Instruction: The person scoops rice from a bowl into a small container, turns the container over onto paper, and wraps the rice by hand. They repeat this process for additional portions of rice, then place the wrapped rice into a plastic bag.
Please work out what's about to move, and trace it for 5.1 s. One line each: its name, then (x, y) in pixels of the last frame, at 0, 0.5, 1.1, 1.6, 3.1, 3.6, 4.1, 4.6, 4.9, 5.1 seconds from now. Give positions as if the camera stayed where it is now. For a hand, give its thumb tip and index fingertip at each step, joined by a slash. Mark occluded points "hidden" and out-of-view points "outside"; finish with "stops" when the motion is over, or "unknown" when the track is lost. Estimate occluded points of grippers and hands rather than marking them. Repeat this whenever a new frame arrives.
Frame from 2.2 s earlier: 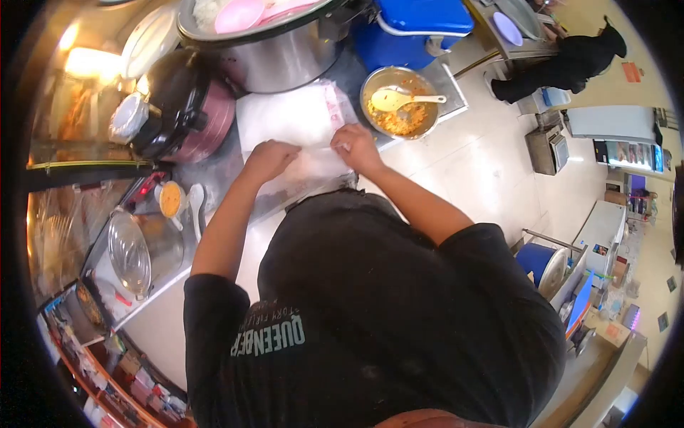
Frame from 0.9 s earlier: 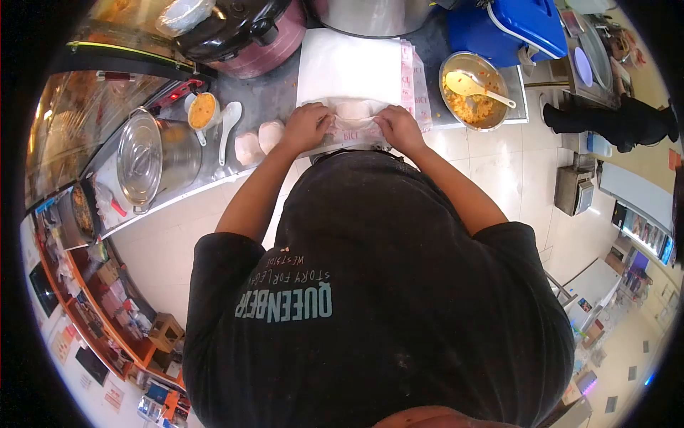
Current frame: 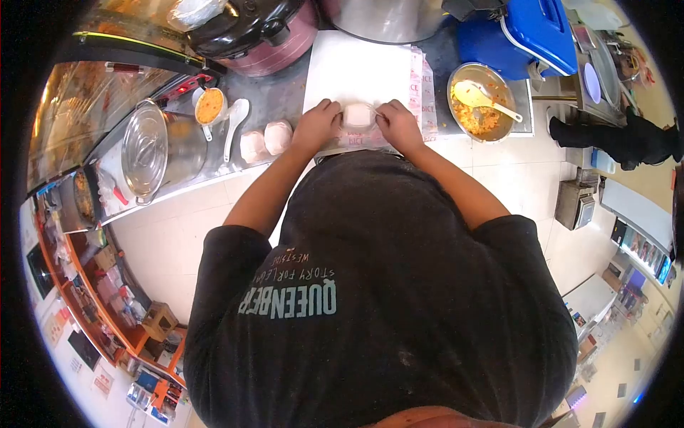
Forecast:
paper-wrapped rice portion: (358, 116) (356, 116) (307, 125) (222, 166) (227, 159) stops
stack of white paper sheets: (359, 73) (359, 73) (359, 73) (359, 73) (363, 85) (365, 91) (362, 94) (384, 120) (384, 117) (408, 105)
clear plastic bag: hidden hidden hidden hidden (356, 99) (360, 102) (350, 111) (375, 153) (377, 150) (390, 138)
left hand: (337, 119)/(339, 112) (338, 116)/(344, 105) (311, 144)/(299, 99) (229, 170)/(211, 161) (334, 89)/(334, 93) (329, 72)/(338, 78) (356, 132)/(350, 114) (354, 118)/(348, 110) (357, 128)/(353, 109) (350, 132)/(345, 115)
right hand: (380, 120)/(378, 110) (374, 136)/(373, 111) (311, 114)/(292, 111) (254, 137)/(251, 140) (365, 137)/(363, 122) (365, 137)/(362, 118) (376, 122)/(381, 123) (400, 134)/(386, 117) (407, 115)/(406, 122) (449, 105)/(448, 111)

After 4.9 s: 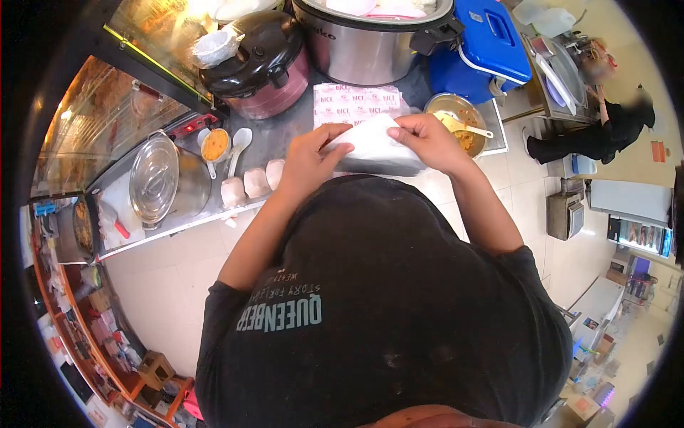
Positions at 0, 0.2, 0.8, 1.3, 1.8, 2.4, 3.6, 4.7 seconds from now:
stack of white paper sheets: (372, 144) (390, 133) (456, 66) (414, 53) (506, 82) (385, 102) (347, 125) (368, 128)
clear plastic bag: (370, 152) (378, 142) (379, 119) (328, 119) (269, 176) (262, 184) (262, 184) (260, 174)
left hand: (351, 145)/(348, 131) (345, 154)/(340, 141) (314, 154)/(312, 152) (273, 120)/(285, 124) (272, 146)/(275, 137) (314, 110)/(321, 100) (300, 129)/(310, 135) (202, 153)/(221, 159)
right hand: (390, 132)/(390, 139) (420, 116)/(421, 123) (565, 72)/(553, 64) (536, 34)/(515, 29) (586, 74)/(575, 61) (462, 78)/(459, 69) (348, 178)/(332, 163) (380, 166)/(381, 160)

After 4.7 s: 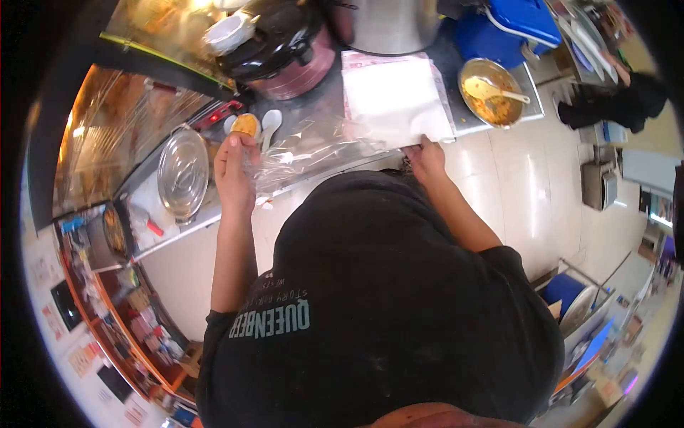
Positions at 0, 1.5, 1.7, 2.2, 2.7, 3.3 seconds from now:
clear plastic bag: (299, 152) (468, 238) (506, 260) (463, 368) (437, 408) (447, 401)
left hand: (231, 139)/(252, 142) (462, 190)/(475, 197) (520, 264)/(511, 256) (520, 318)/(521, 309) (433, 317)/(428, 310) (454, 369)/(456, 361)
right hand: (420, 136)/(420, 129) (457, 222)/(462, 204) (504, 258)/(511, 248) (356, 368)/(353, 367) (441, 415)/(440, 418) (432, 391)/(431, 390)

